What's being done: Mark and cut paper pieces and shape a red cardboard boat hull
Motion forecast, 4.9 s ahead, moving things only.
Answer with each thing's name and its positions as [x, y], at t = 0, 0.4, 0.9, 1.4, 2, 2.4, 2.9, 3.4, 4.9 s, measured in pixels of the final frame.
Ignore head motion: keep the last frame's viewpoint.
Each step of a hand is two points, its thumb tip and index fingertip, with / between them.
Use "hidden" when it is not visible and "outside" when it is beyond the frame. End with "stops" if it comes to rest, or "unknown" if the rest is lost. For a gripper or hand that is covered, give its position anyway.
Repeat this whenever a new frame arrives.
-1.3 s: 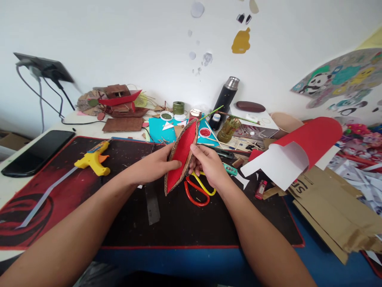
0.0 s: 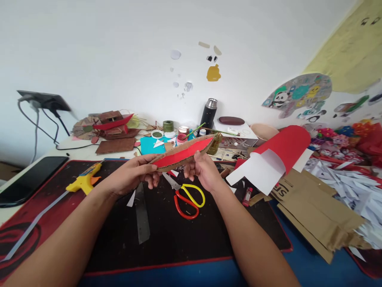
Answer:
left hand: [161, 167]/[169, 161] [155, 163]/[164, 150] [153, 160]/[158, 156] [153, 161]/[157, 159] [152, 150]/[156, 151] [151, 151]/[152, 152] [150, 153]/[148, 152] [150, 151]/[151, 151] [144, 153]/[145, 148]
right hand: [195, 150]/[187, 156] [195, 151]/[193, 162] [194, 152]/[193, 165] [195, 152]/[195, 167] [190, 153]/[192, 167] [188, 155]/[191, 170] [183, 160]/[189, 173] [185, 158]/[189, 171] [176, 166]/[181, 174]

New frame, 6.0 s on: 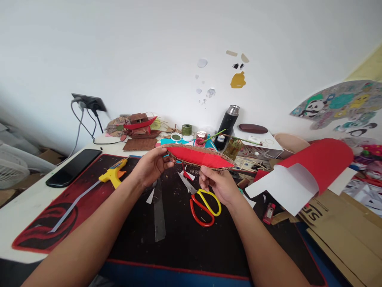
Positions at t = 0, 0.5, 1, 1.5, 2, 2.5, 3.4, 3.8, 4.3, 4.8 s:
red-lined cardboard boat hull: [199, 157] [198, 159] [199, 158] [198, 159] [199, 158] [199, 158] [192, 156] [189, 154] [189, 158] [189, 157]
left hand: [170, 149]/[171, 146] [169, 153]/[169, 151] [173, 158]/[173, 155] [174, 161]/[173, 157] [175, 154]/[174, 155] [183, 158]/[182, 153] [180, 155]/[176, 150] [174, 148]/[172, 147] stops
right hand: [200, 166]/[206, 178] [198, 168]/[202, 179] [202, 165]/[205, 175] [204, 162]/[206, 172] [210, 158]/[209, 168] [213, 155]/[209, 167] [212, 156]/[209, 163] [215, 154]/[211, 163] [217, 153]/[212, 157] [218, 152]/[214, 158]

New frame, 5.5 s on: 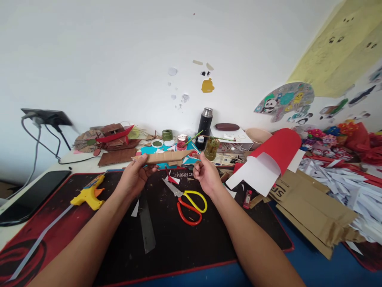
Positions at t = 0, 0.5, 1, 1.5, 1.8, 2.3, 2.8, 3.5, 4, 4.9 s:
red-lined cardboard boat hull: [165, 157] [170, 159] [172, 162] [168, 156] [170, 159] [169, 160] [168, 163] [163, 167] [163, 167] [171, 161]
left hand: [150, 154]/[148, 155] [150, 156]/[150, 156] [153, 157]/[153, 157] [154, 157]/[150, 152] [159, 164]/[157, 150] [160, 166]/[160, 158] [155, 159]/[152, 156] [155, 161]/[150, 159] [154, 162]/[150, 159] [153, 158]/[157, 155]
right hand: [200, 151]/[194, 157] [197, 153]/[196, 159] [197, 154]/[199, 160] [199, 150]/[192, 157] [195, 154]/[195, 162] [194, 155]/[195, 162] [184, 163]/[184, 159] [179, 168]/[178, 161] [179, 168]/[178, 160] [195, 154]/[195, 161]

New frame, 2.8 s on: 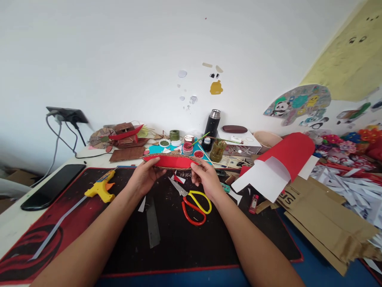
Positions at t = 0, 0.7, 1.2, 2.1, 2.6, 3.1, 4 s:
left hand: [162, 158]/[159, 154] [162, 160]/[157, 158] [161, 160]/[157, 157] [161, 157]/[164, 154] [166, 162]/[166, 152] [168, 165]/[167, 151] [171, 169]/[169, 153]
right hand: [190, 163]/[190, 160] [185, 167]/[184, 161] [185, 168]/[184, 160] [201, 155]/[201, 162] [203, 155]/[202, 162] [199, 156]/[200, 163] [197, 157]/[201, 167]

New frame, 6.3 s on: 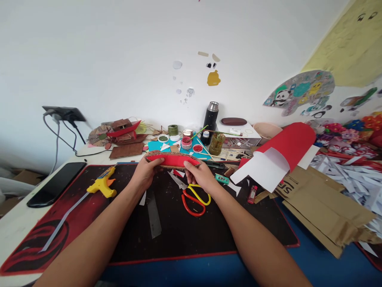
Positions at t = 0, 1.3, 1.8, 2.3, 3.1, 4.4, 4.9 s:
red-lined cardboard boat hull: [174, 161] [178, 155] [177, 155] [179, 156] [181, 156] [177, 155] [176, 154]
left hand: [166, 157]/[159, 154] [166, 156]/[166, 147] [166, 156]/[165, 152] [174, 166]/[168, 151] [174, 164]/[169, 152] [168, 161]/[164, 150] [159, 151]/[161, 153]
right hand: [182, 160]/[187, 174] [195, 149]/[196, 161] [192, 152]/[195, 163] [194, 151]/[195, 163] [196, 148]/[196, 161] [198, 150]/[204, 159] [197, 149]/[195, 154]

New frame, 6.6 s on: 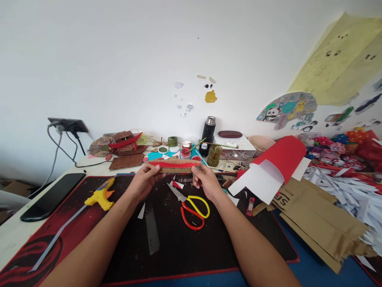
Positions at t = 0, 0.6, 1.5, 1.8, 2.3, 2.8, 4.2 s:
red-lined cardboard boat hull: [175, 166] [171, 170] [148, 164] [163, 172] [176, 172] stops
left hand: [160, 165]/[160, 164] [156, 168]/[156, 159] [136, 162]/[132, 165] [152, 169]/[148, 168] [162, 169]/[160, 169] [159, 169]/[159, 166] [163, 175]/[156, 174]
right hand: [190, 167]/[194, 171] [187, 169]/[188, 165] [196, 161]/[192, 164] [196, 160]/[192, 164] [195, 161]/[193, 164] [196, 161]/[195, 170] [198, 160]/[196, 166]

